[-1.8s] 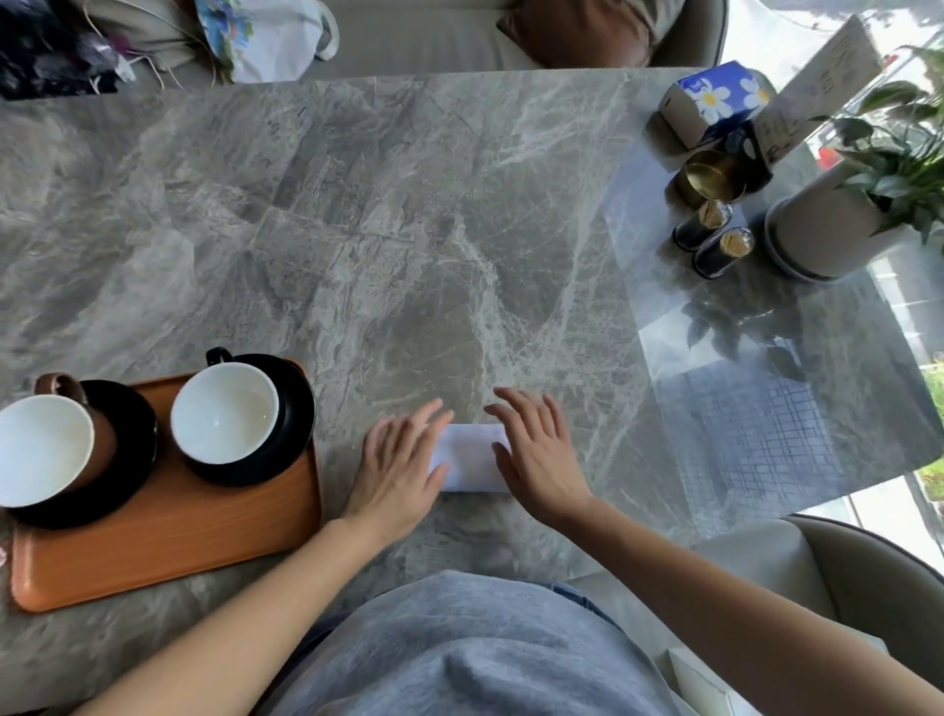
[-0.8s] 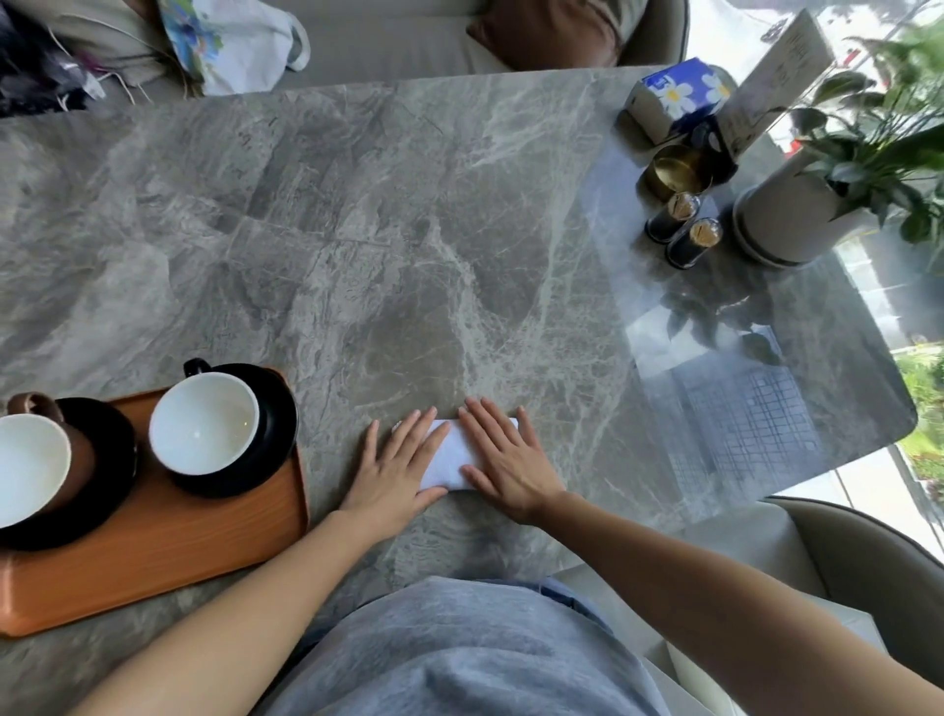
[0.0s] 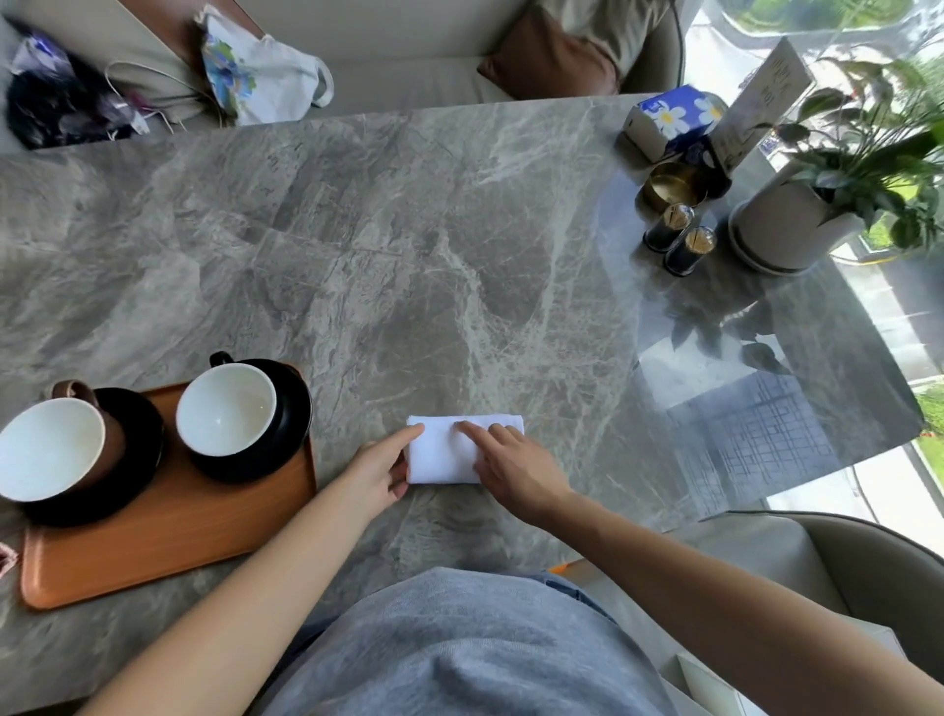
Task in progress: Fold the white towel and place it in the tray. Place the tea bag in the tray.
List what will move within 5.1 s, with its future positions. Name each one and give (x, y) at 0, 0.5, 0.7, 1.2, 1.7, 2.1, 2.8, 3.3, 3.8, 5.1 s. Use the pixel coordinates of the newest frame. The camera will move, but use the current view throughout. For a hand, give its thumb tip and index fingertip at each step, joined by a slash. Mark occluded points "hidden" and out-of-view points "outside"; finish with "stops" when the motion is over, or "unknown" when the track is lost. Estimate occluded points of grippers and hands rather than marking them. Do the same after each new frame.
white folded towel: (462, 449) (466, 453) (460, 447) (363, 481) (255, 515) (234, 523) (200, 530) stops
left hand: (423, 427)/(417, 435) (442, 436)/(445, 435) (431, 432)/(441, 427) (310, 472)/(335, 455) (202, 516)/(201, 505) (181, 528)/(175, 509) (214, 576)/(208, 500) (208, 568)/(191, 490) (172, 618)/(187, 537) outside
right hand: (477, 461)/(460, 421) (502, 457)/(499, 415) (505, 441)/(509, 424) (404, 441)/(397, 442) (301, 485)/(311, 469) (286, 493)/(293, 473) (234, 548)/(248, 486) (233, 546)/(251, 482) (266, 559)/(269, 499) outside

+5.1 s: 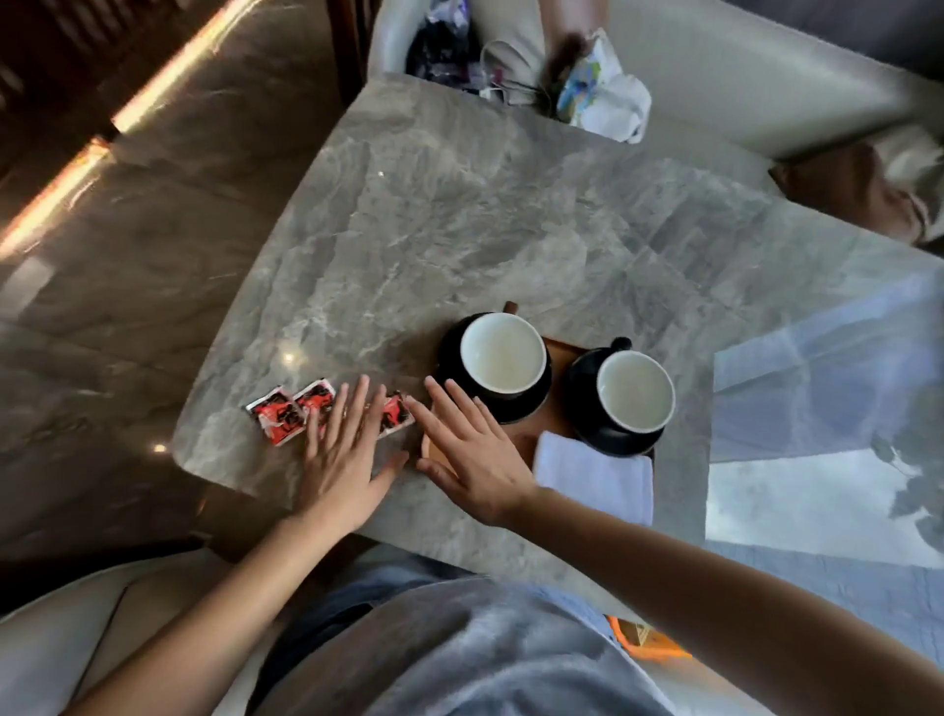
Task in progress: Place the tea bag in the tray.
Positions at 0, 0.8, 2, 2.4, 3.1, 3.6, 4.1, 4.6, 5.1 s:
red and black tea bag: (392, 413) (388, 421) (396, 465) (395, 459) (315, 482) (308, 484) hidden hidden hidden
red and black tea bag: hidden (342, 435) (394, 486) hidden hidden hidden hidden hidden hidden
red and black tea bag: (316, 400) (316, 400) (316, 400) (316, 400) (321, 408) (371, 444) (336, 468) (335, 482) (280, 498)
left hand: (407, 448)/(377, 390) (341, 458)/(323, 438) (395, 475)/(413, 444) (396, 468)/(411, 438) (317, 492)/(322, 455) (300, 482)/(313, 469) (329, 459)/(339, 446) (336, 481)/(339, 452) (257, 480)/(266, 472)
right hand: (419, 456)/(413, 395) (406, 421)/(393, 407) (389, 450)/(370, 438) (385, 490)/(380, 419) (324, 409)/(309, 374) (372, 435)/(360, 416) (348, 456)/(330, 445) (330, 511)/(289, 445) (243, 482)/(226, 407)

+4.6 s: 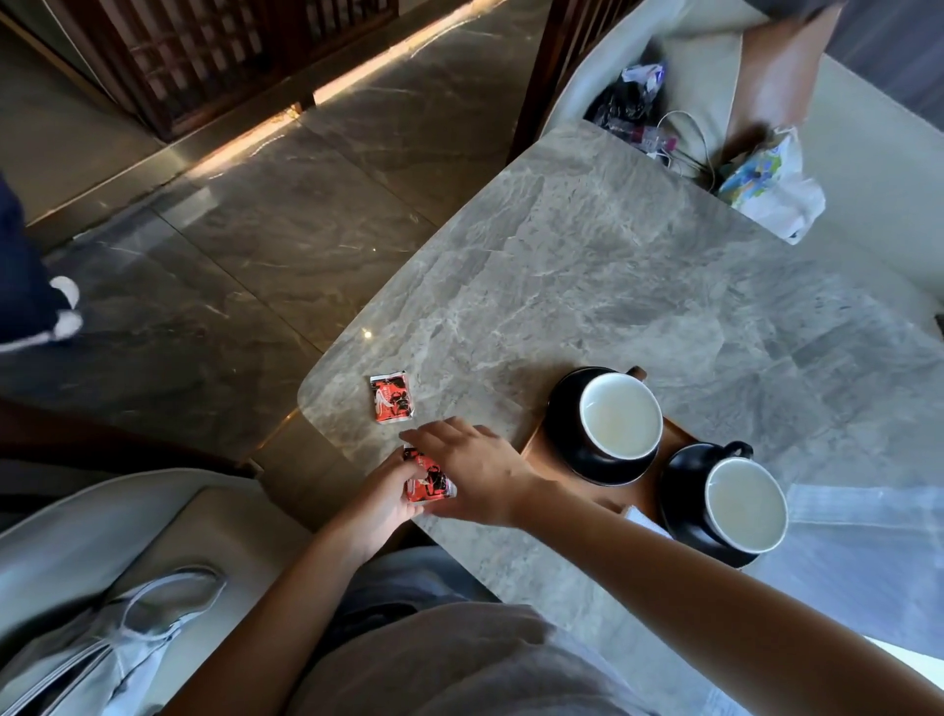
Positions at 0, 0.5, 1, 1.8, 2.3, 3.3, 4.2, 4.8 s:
red and black tea bag: (426, 477) (372, 470) (367, 473) (388, 476) hidden hidden hidden hidden
red and black tea bag: (391, 397) (391, 397) (391, 397) (451, 426) (479, 478) (512, 504) (547, 485) (543, 497)
left hand: (428, 476)/(439, 451) (360, 447)/(372, 444) (362, 470)/(379, 457) (380, 479)/(400, 464) (465, 490)/(489, 462) (522, 459)/(541, 464) (539, 476)/(544, 468) (531, 486)/(520, 470)
right hand: (419, 503)/(403, 428) (355, 446)/(359, 373) (436, 423)/(429, 397) (458, 424)/(458, 423) (477, 464)/(472, 438) (503, 519)/(491, 430) (540, 492)/(540, 479) (561, 503)/(553, 482)

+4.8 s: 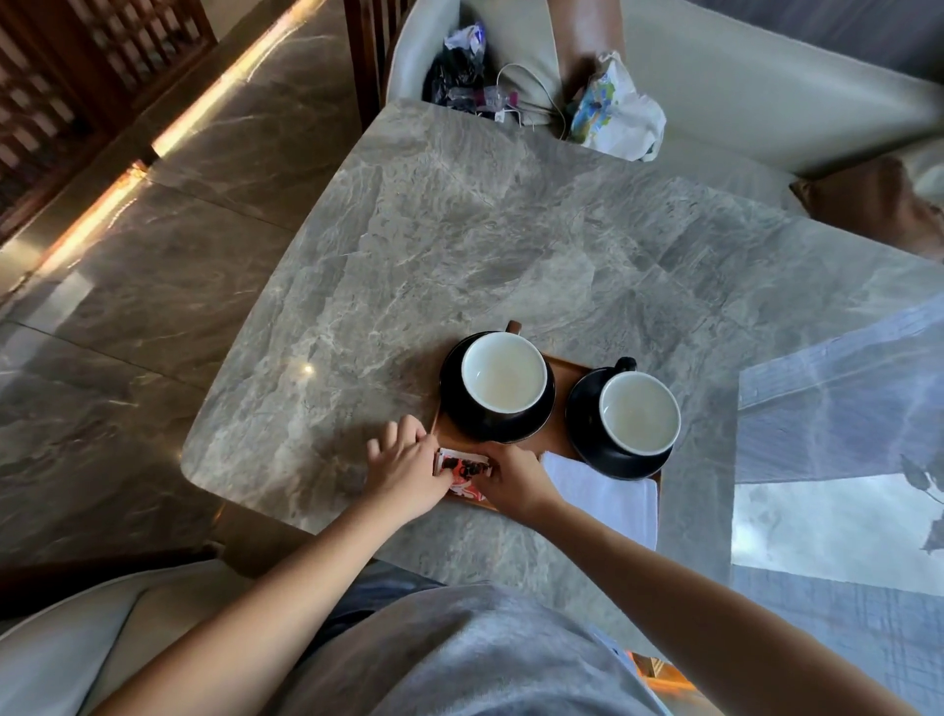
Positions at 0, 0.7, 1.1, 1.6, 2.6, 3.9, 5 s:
left hand: (448, 468)/(434, 457) (454, 466)/(456, 445) (451, 468)/(465, 447) (450, 469)/(464, 451) (474, 379)/(468, 370) (606, 399)/(601, 398) (553, 512)/(574, 484)
right hand: (477, 474)/(469, 456) (481, 475)/(475, 446) (497, 475)/(492, 456) (479, 478)/(469, 477) (532, 386)/(531, 364) (650, 441)/(664, 399) (637, 524)/(645, 500)

